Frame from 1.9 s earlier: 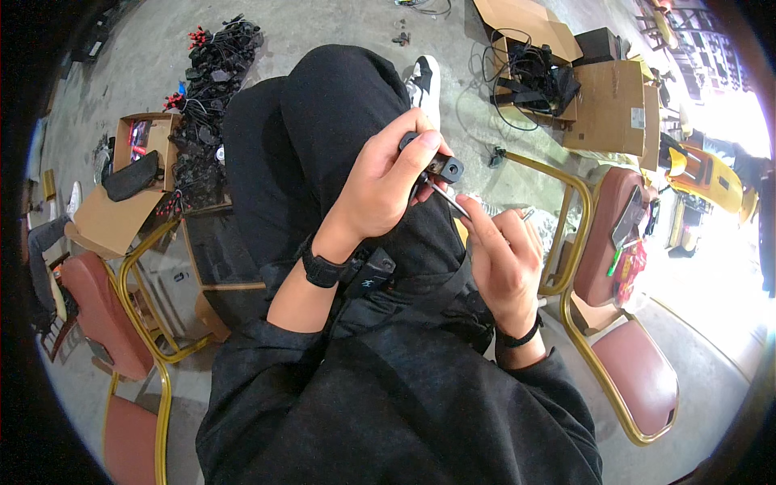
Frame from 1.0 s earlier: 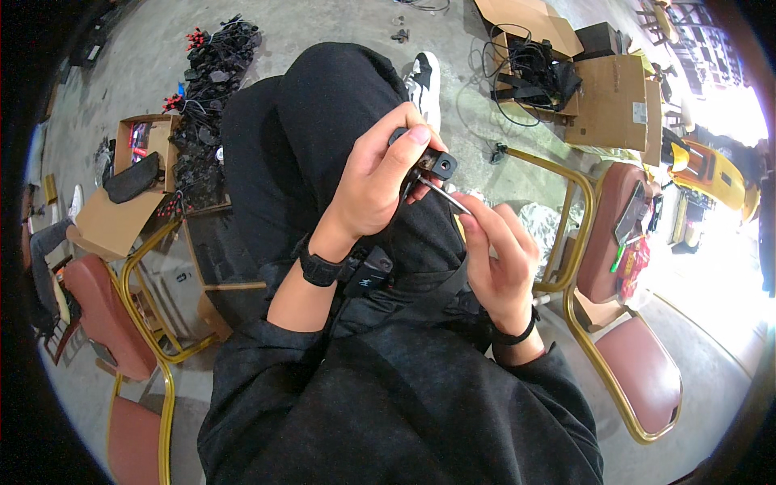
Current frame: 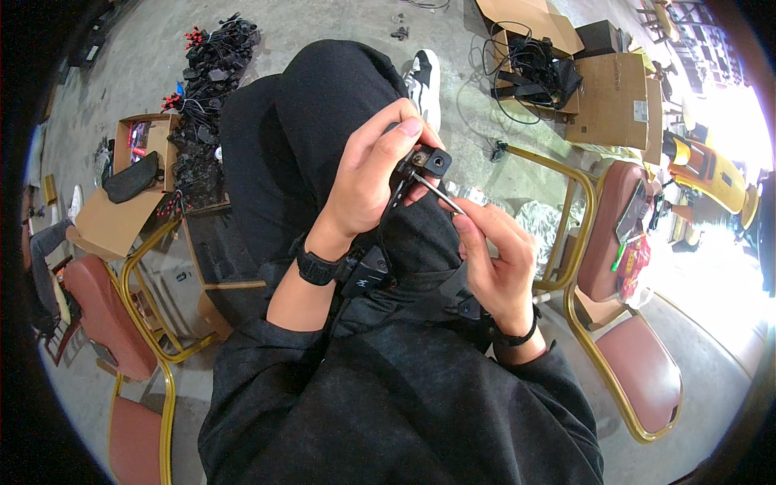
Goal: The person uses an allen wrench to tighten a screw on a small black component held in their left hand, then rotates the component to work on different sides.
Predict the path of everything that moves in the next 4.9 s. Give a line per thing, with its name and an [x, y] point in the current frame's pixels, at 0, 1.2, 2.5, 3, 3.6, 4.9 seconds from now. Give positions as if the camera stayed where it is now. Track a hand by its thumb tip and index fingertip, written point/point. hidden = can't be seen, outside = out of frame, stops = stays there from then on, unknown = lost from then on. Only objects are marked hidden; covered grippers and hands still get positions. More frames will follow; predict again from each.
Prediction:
right hand: [456, 223]/[454, 202] [452, 224]/[453, 192] [454, 222]/[449, 204] [472, 212]/[439, 236] [459, 226]/[459, 197] [465, 222]/[441, 217]

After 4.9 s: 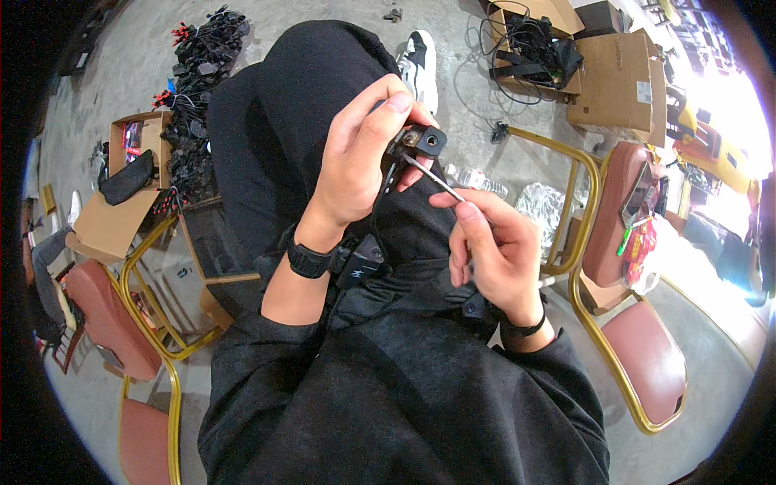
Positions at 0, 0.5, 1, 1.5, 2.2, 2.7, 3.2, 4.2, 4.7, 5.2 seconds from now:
black camera bracket with cable: [405, 145] [403, 148] [400, 148] [413, 149] [414, 155] [389, 148] [401, 147] stops
metal allen wrench: [456, 195] [453, 198] [450, 198] [458, 201] [467, 200] [450, 206] [447, 199] [433, 213] stops
left hand: [398, 96]/[418, 129] [394, 97]/[420, 129] [393, 95]/[421, 129] [410, 107]/[426, 135] [409, 114]/[426, 143] [377, 95]/[408, 129] [394, 96]/[415, 130] [380, 88]/[407, 119] stops
right hand: [461, 207]/[435, 202] [456, 208]/[444, 196] [448, 214]/[448, 186] [453, 218]/[448, 196] [499, 200]/[445, 210] [451, 225]/[443, 194] [467, 212]/[447, 180] [439, 235]/[430, 202] [452, 238]/[433, 201] [461, 243]/[437, 201]

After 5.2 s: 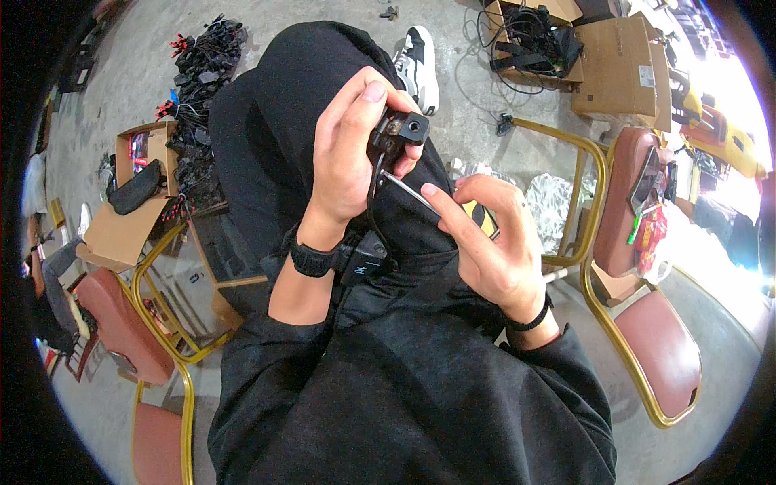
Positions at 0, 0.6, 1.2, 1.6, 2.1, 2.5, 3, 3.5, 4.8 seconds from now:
black camera bracket with cable: [389, 139] [388, 141] [379, 140] [376, 206] [386, 339] [393, 388] [395, 400] [383, 392] [347, 428]
metal allen wrench: [433, 209] [434, 204] [439, 208] [428, 259] [428, 340] [432, 364] [435, 377] [422, 386] [394, 409]
left hand: [372, 85]/[402, 115] [371, 87]/[401, 115] [355, 83]/[395, 110] [353, 137]/[388, 178] [365, 295]/[403, 323] [374, 372]/[409, 386] [370, 403]/[408, 399] [361, 394]/[389, 385] [311, 440]/[347, 424]
right hand: [463, 235]/[434, 193] [458, 228]/[432, 193] [445, 223]/[424, 211] [433, 275]/[426, 255] [434, 352]/[422, 340] [436, 372]/[418, 362] [439, 381]/[424, 377] [435, 381]/[422, 392] [410, 402]/[394, 417]

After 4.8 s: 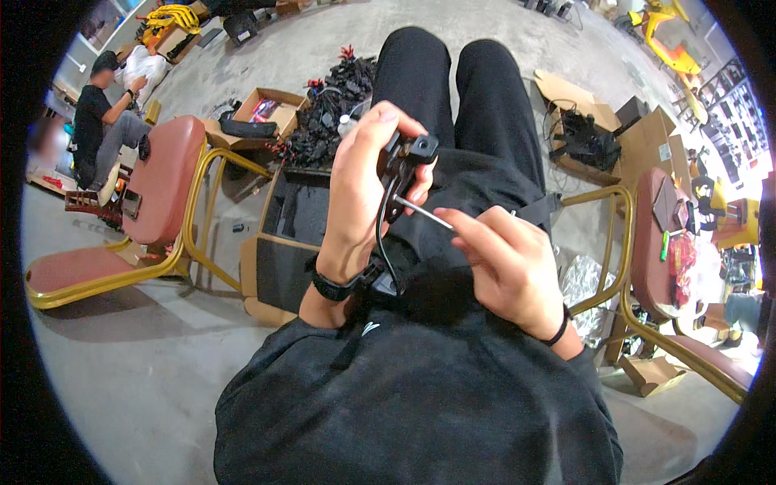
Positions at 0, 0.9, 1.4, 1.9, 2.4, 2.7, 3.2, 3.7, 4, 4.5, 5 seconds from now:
black camera bracket with cable: [403, 169] [396, 190] [398, 180] [394, 181] [398, 181] [404, 179] [389, 182] [398, 184] [396, 186] [406, 180] [398, 187]
metal allen wrench: [446, 226] [440, 244] [443, 239] [440, 237] [441, 238] [442, 239] stops
left hand: [384, 113]/[417, 141] [380, 134]/[413, 162] [375, 127]/[408, 151] [377, 122]/[404, 154] [380, 127]/[411, 154] [389, 130]/[414, 158] [366, 128]/[398, 158] [379, 135]/[410, 159] [376, 133]/[411, 160] [387, 135]/[414, 157] [374, 136]/[406, 158]
right hand: [460, 248]/[446, 219] [447, 262]/[437, 241] [451, 258]/[432, 244] [444, 256]/[439, 239] [448, 256]/[440, 231] [459, 248]/[447, 226] [453, 249]/[433, 240] [456, 255]/[441, 226] [449, 257]/[439, 229] [454, 257]/[440, 228] [449, 257]/[436, 235]

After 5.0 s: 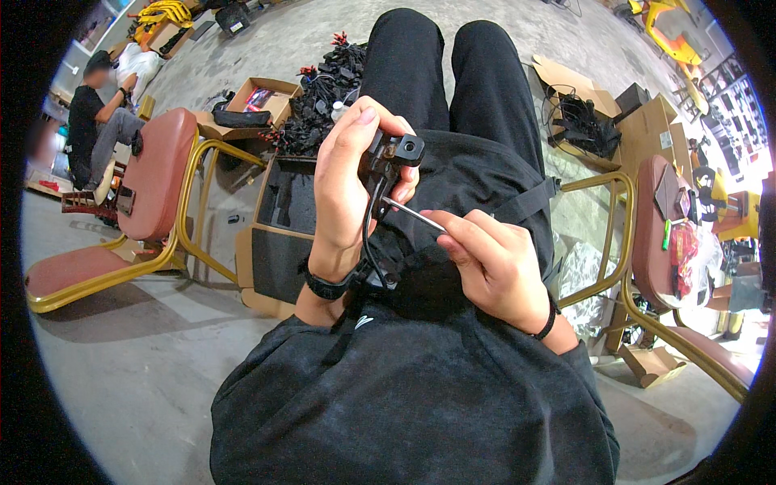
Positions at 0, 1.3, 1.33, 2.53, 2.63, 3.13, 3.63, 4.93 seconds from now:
black camera bracket with cable: [388, 166] [383, 165] [384, 165] [375, 160] [377, 159] [390, 163] [388, 161] [371, 162]
left hand: [362, 113]/[397, 136] [357, 113]/[395, 137] [358, 113]/[395, 137] [350, 103]/[384, 128] [351, 103]/[385, 128] [369, 111]/[400, 136] [374, 108]/[400, 137] [341, 110]/[378, 135]
right hand: [444, 241]/[431, 217] [455, 257]/[432, 224] [456, 256]/[431, 223] [436, 249]/[431, 235] [435, 247]/[431, 232] [437, 243]/[426, 230] [440, 238]/[433, 218] [442, 246]/[429, 230]

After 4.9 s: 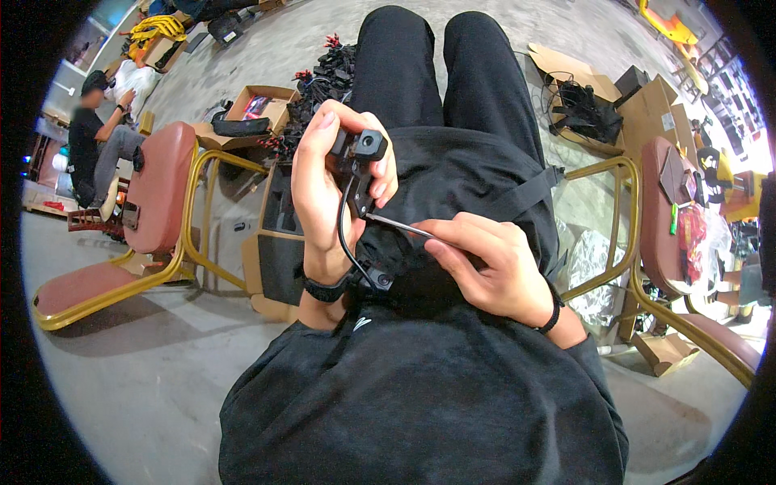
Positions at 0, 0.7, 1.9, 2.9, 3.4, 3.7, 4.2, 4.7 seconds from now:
black camera bracket with cable: [356, 165] [373, 167] [364, 162] [369, 177] [363, 139] [364, 153] [344, 157] [378, 146]
metal allen wrench: [424, 234] [422, 233] [424, 227] [430, 229] [422, 197] [412, 205] [435, 215] [443, 212]
left hand: [322, 116]/[361, 138] [344, 118]/[379, 138] [328, 113]/[368, 135] [341, 131]/[373, 149] [331, 90]/[369, 117] [343, 102]/[373, 126] [305, 106]/[354, 125] [339, 93]/[382, 110]
right hand: [436, 244]/[422, 229] [437, 244]/[423, 222] [435, 245]/[421, 225] [437, 240]/[419, 235] [436, 207]/[424, 196] [424, 214]/[415, 198] [438, 231]/[430, 210] [442, 233]/[447, 215]

